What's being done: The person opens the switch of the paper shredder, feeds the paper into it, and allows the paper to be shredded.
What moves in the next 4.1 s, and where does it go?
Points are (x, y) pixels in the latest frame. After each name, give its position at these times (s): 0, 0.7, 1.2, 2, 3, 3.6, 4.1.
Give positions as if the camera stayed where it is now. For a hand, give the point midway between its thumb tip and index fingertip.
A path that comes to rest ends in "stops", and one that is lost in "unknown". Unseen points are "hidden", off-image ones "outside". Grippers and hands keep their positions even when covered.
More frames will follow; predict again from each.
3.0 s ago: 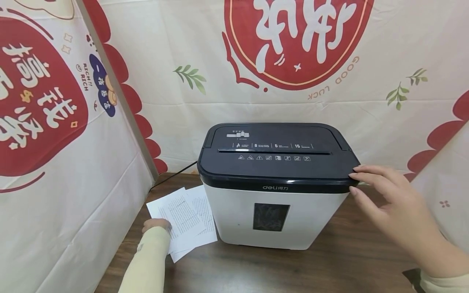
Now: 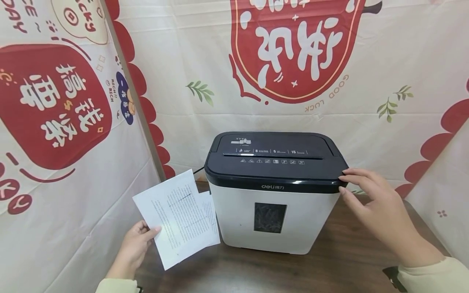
printed paper sheet with blue lines: (174, 218) (182, 214) (213, 211) (262, 206) (290, 180) (298, 142) (297, 120)
left hand: (166, 224) (170, 217) (200, 208) (240, 201) (259, 181) (263, 151) (263, 130)
right hand: (349, 185) (348, 184) (349, 187) (336, 192) (331, 180) (341, 142) (337, 122)

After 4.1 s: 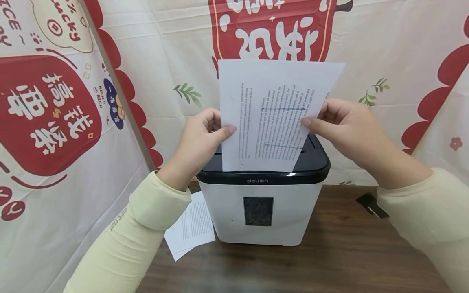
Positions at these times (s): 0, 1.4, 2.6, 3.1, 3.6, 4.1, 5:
printed paper sheet with blue lines: (271, 116) (263, 107) (258, 115) (256, 120) (255, 122) (255, 124) (255, 137)
left hand: (241, 127) (242, 115) (240, 125) (241, 127) (241, 127) (241, 125) (238, 131)
right hand: (308, 116) (296, 104) (287, 113) (285, 117) (284, 119) (284, 120) (286, 128)

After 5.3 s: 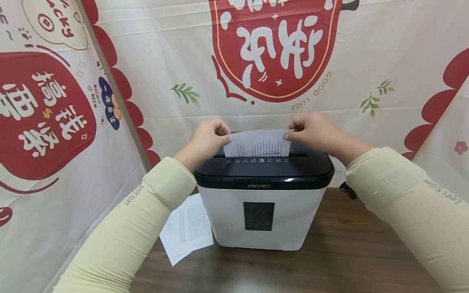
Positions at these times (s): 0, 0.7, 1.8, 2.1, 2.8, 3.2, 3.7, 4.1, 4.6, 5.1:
left hand: (238, 137) (238, 146) (213, 147) (202, 151) (179, 174) (175, 190) (174, 208) (174, 216) (176, 221) (179, 220)
right hand: (291, 137) (290, 143) (309, 149) (314, 154) (326, 165) (327, 172) (328, 177) stops

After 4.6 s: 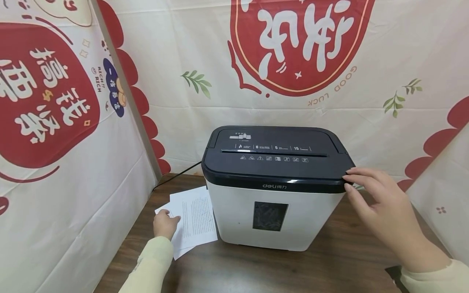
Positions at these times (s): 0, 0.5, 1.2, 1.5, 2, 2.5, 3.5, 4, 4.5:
left hand: (180, 215) (183, 215) (190, 216) (191, 218) (191, 221) stops

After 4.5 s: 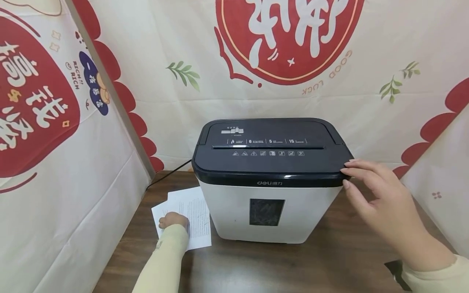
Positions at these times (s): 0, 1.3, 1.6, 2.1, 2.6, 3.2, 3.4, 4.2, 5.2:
printed paper sheet with pen marks: (187, 219) (187, 221) (188, 221) (190, 223) (188, 224) (181, 229) (178, 227) (164, 218) (171, 213)
left hand: (186, 223) (182, 232) (181, 232) (180, 233) (179, 233) (173, 235) (169, 234) (146, 219) (151, 213)
right hand: (351, 176) (351, 175) (351, 174) (352, 176) (353, 177) (354, 177) (354, 177) (354, 178) (344, 187)

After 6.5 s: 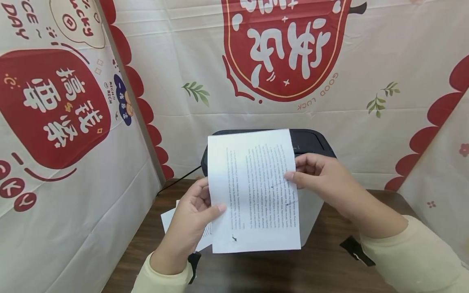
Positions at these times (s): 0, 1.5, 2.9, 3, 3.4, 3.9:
printed paper sheet with pen marks: (254, 192) (269, 109) (263, 110) (264, 112) (263, 116) (262, 123)
left hand: (232, 190) (244, 126) (246, 120) (246, 121) (247, 127) (245, 136)
right hand: (294, 172) (305, 110) (295, 109) (293, 110) (292, 116) (290, 124)

